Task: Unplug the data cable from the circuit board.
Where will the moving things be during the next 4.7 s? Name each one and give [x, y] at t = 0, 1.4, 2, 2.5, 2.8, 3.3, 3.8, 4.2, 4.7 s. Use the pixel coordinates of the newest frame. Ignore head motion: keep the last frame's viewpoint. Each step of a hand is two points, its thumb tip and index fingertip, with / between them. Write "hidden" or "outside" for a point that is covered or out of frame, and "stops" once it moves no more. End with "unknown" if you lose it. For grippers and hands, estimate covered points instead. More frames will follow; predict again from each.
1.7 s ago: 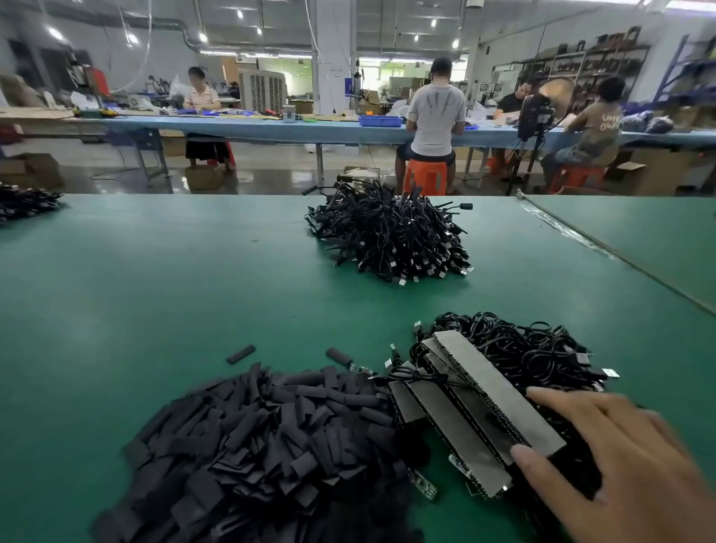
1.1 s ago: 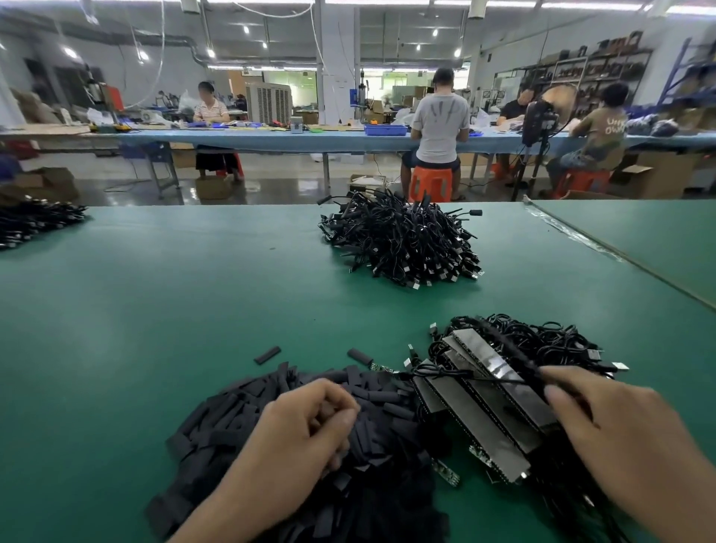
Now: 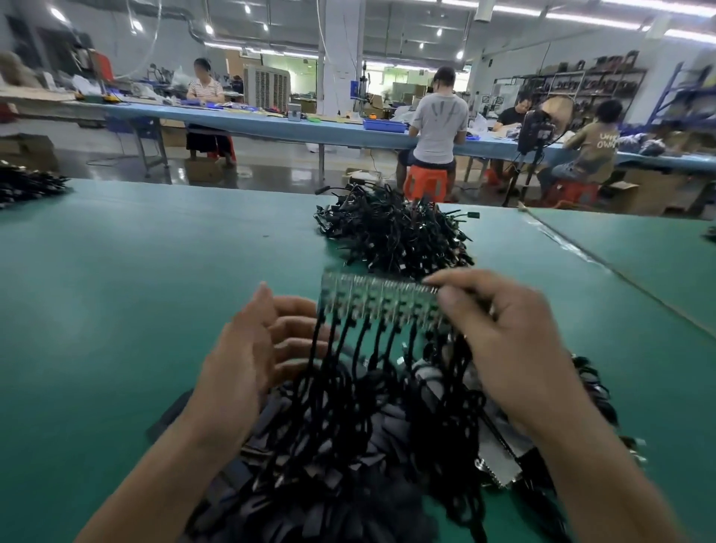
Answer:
green circuit board strip with black cables: [386, 301] [351, 362] [352, 371] [337, 382] [333, 382] [332, 381] [335, 380] [346, 375] [353, 387]
black USB cable with small circuit board: hidden hidden hidden hidden hidden hidden [305, 454] [279, 415] [259, 410]
left hand: [281, 288]/[320, 316] [331, 370]/[334, 376] [334, 376]/[332, 377] [330, 372]/[333, 377] [333, 373]/[325, 377] [333, 368]/[326, 371] [327, 363]/[330, 371] [291, 334]/[301, 350] [273, 329]/[293, 329]
right hand: [437, 291]/[418, 286] [336, 363]/[336, 359] [327, 370]/[328, 367] [327, 372]/[329, 371] [326, 369]/[326, 369] [328, 365]/[328, 366] [327, 354]/[321, 366] [341, 351]/[345, 360] [343, 369]/[342, 361]

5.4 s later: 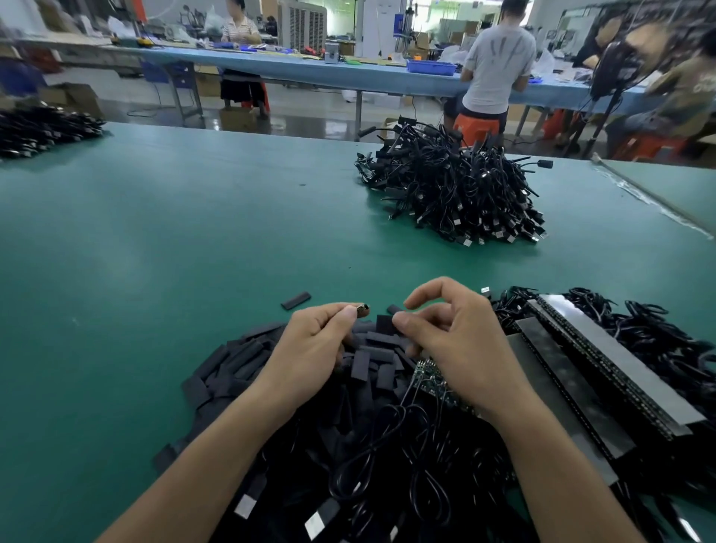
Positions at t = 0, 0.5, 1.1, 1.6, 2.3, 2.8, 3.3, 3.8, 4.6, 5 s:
black USB cable with small circuit board: [302, 406] [306, 409] [304, 409] [295, 407] [286, 407] [283, 408] [291, 412] [294, 409] [297, 396] [289, 399]
black protective sleeve: [387, 325] [395, 332] [388, 329] [404, 316] [394, 332] [391, 343] [395, 353] [395, 345] [392, 337] [392, 338]
left hand: [350, 304]/[371, 332] [356, 306]/[370, 319] [366, 316]/[361, 340] [351, 317]/[372, 315] [372, 338]/[384, 318] [365, 348]/[387, 325] [370, 360]/[391, 340] [377, 350]/[387, 338] [363, 334]/[359, 342] [358, 333]/[349, 338]
right hand: [394, 317]/[406, 314] [379, 346]/[376, 319] [368, 339]/[372, 319] [390, 324]/[400, 308] [392, 344]/[389, 333] [383, 356]/[379, 342] [379, 364]/[379, 353] [365, 358]/[365, 348] [375, 347]/[376, 328] [372, 350]/[374, 324]

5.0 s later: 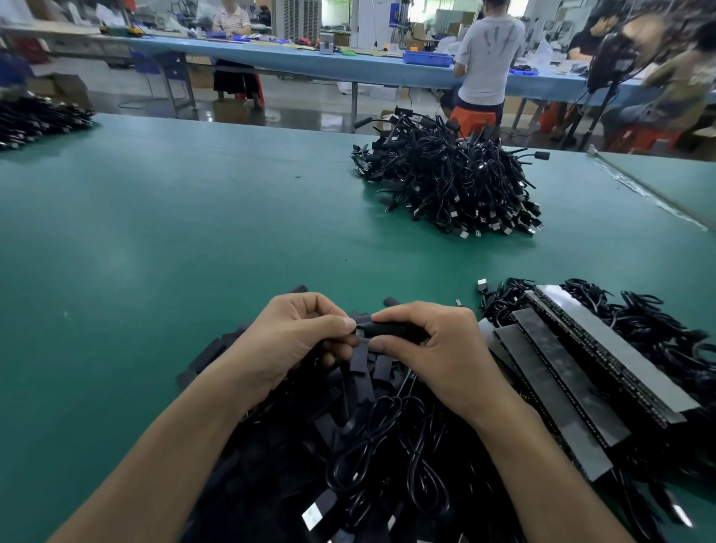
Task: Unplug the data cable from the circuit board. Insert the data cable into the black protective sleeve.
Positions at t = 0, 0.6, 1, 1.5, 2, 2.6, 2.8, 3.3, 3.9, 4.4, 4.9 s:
green circuit board strip with black cables: [443, 382] [443, 382] [443, 382] [443, 382] [443, 382] [443, 382] [443, 382] [459, 377] [460, 371] [464, 379] [454, 382]
black USB cable with small circuit board: [285, 392] [287, 396] [289, 397] [295, 397] [303, 391] [339, 324] [281, 279] [265, 297] [246, 317] stops
black protective sleeve: [389, 329] [391, 327] [390, 332] [382, 311] [371, 310] [409, 280] [317, 226] [305, 245] [291, 268] stops
black USB cable with small circuit board: hidden hidden hidden hidden hidden hidden hidden hidden hidden [391, 413] [376, 403]
left hand: [354, 325]/[346, 330] [353, 327]/[357, 335] [353, 330]/[357, 341] [355, 321]/[359, 336] [353, 321]/[359, 335] [374, 314]/[363, 336] [303, 260]/[307, 292] [305, 266]/[296, 258] [414, 339]/[410, 346] [413, 347]/[407, 357] [404, 325]/[401, 338]
right hand: [369, 342]/[371, 316] [372, 335]/[375, 312] [371, 339]/[376, 321] [374, 320]/[389, 290] [370, 325]/[378, 293] [417, 279]/[422, 263] [439, 296]/[431, 281] [422, 354]/[428, 347] [408, 337]/[408, 313] [409, 351]/[404, 326] [399, 347]/[393, 320]

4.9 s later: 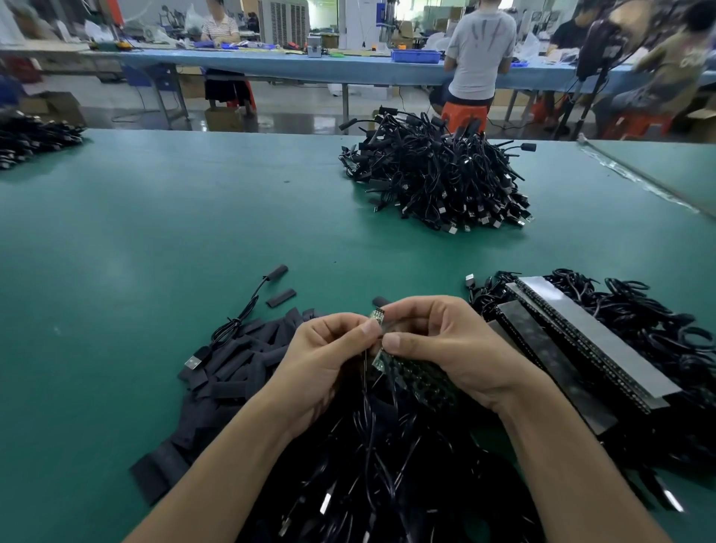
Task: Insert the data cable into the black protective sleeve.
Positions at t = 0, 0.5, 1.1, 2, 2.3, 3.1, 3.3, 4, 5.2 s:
black USB cable with small circuit board: [360, 403] [282, 360] [295, 412] [290, 406] [293, 413] stops
black protective sleeve: hidden hidden [374, 352] [378, 325] [376, 322] [383, 321] [384, 318] [387, 326] [388, 330]
left hand: [385, 324]/[383, 338] [321, 265]/[324, 279] [334, 341]/[340, 334] [334, 320]/[346, 321] [358, 321]/[362, 335] [350, 335]/[353, 328] [348, 332]/[353, 326] [353, 337]/[358, 330] [358, 346]/[362, 335]
right hand: [382, 346]/[376, 320] [387, 326]/[374, 311] [356, 363]/[364, 333] [365, 328]/[370, 322] [360, 338]/[362, 313] [378, 331]/[379, 315] [384, 327]/[383, 318] [377, 337]/[373, 320] [375, 342]/[373, 320]

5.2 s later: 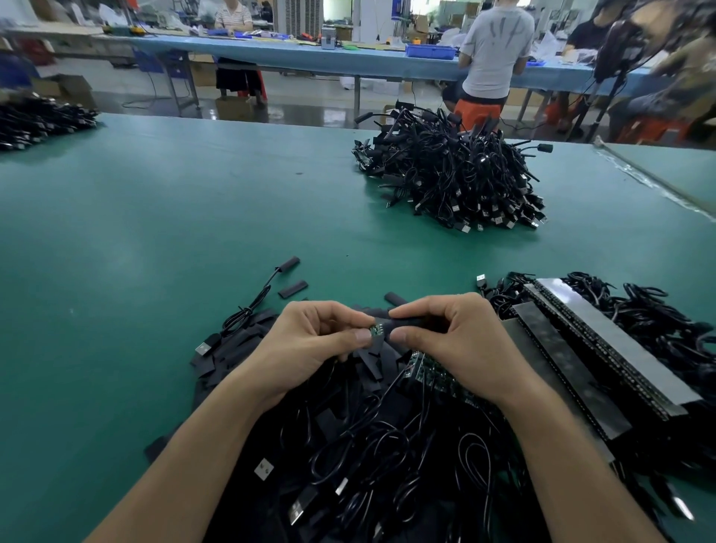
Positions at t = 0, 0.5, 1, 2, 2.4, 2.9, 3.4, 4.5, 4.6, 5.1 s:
black USB cable with small circuit board: [305, 403] [308, 402] [313, 396] [309, 403] [313, 404] [315, 405] [314, 409] [322, 398] stops
black protective sleeve: [403, 326] [399, 332] [397, 335] [396, 341] [399, 341] [405, 350] [405, 356] [398, 337] [395, 333] [391, 333]
left hand: [374, 341]/[377, 329] [376, 343]/[369, 325] [368, 345]/[367, 331] [365, 350]/[361, 330] [369, 350]/[363, 325] [374, 354]/[364, 326] [374, 358]/[367, 336] [377, 349]/[364, 330] stops
right hand: [389, 337]/[387, 315] [380, 345]/[376, 324] [381, 349]/[378, 326] [376, 347]/[375, 336] [379, 347]/[377, 331] [393, 360]/[392, 338] [394, 356]/[392, 339] [392, 346]/[401, 311] [399, 338]/[408, 308] [394, 345]/[398, 317]

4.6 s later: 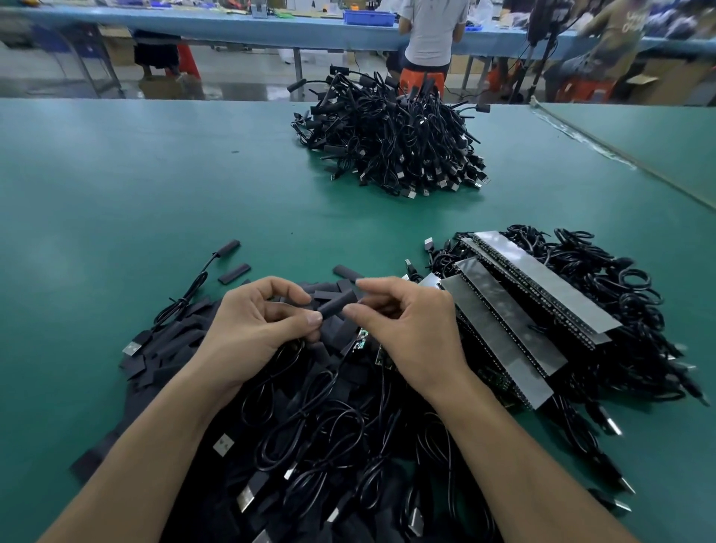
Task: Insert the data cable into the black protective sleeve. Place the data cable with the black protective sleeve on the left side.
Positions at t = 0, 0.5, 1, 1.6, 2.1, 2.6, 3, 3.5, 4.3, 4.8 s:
black USB cable with small circuit board: [267, 383] [267, 385] [289, 307] [222, 263] [195, 280] stops
black protective sleeve: [337, 305] [333, 306] [359, 267] [273, 258] [213, 251] stops
black USB cable with small circuit board: [298, 420] [298, 420] [298, 420] [300, 411] [259, 374] [240, 390] [240, 388] [254, 398] [225, 405] [226, 404]
black protective sleeve: hidden hidden hidden hidden hidden [358, 334] [361, 289] [356, 308] stops
left hand: [320, 319]/[306, 306] [318, 324]/[308, 308] [325, 299]/[313, 309] [250, 234]/[244, 245] [278, 270]/[287, 288] [281, 293]/[285, 306] [294, 283]/[300, 292] [331, 318]/[325, 307] [306, 311]/[322, 313] [305, 313]/[323, 317]
right hand: [345, 310]/[352, 278] [341, 318]/[343, 289] [377, 269]/[380, 263] [351, 311]/[357, 308] [344, 311]/[342, 288] [328, 357]/[336, 316] [339, 299]/[346, 293] [330, 318]/[340, 303] [338, 320]/[342, 295] [341, 325]/[342, 304]

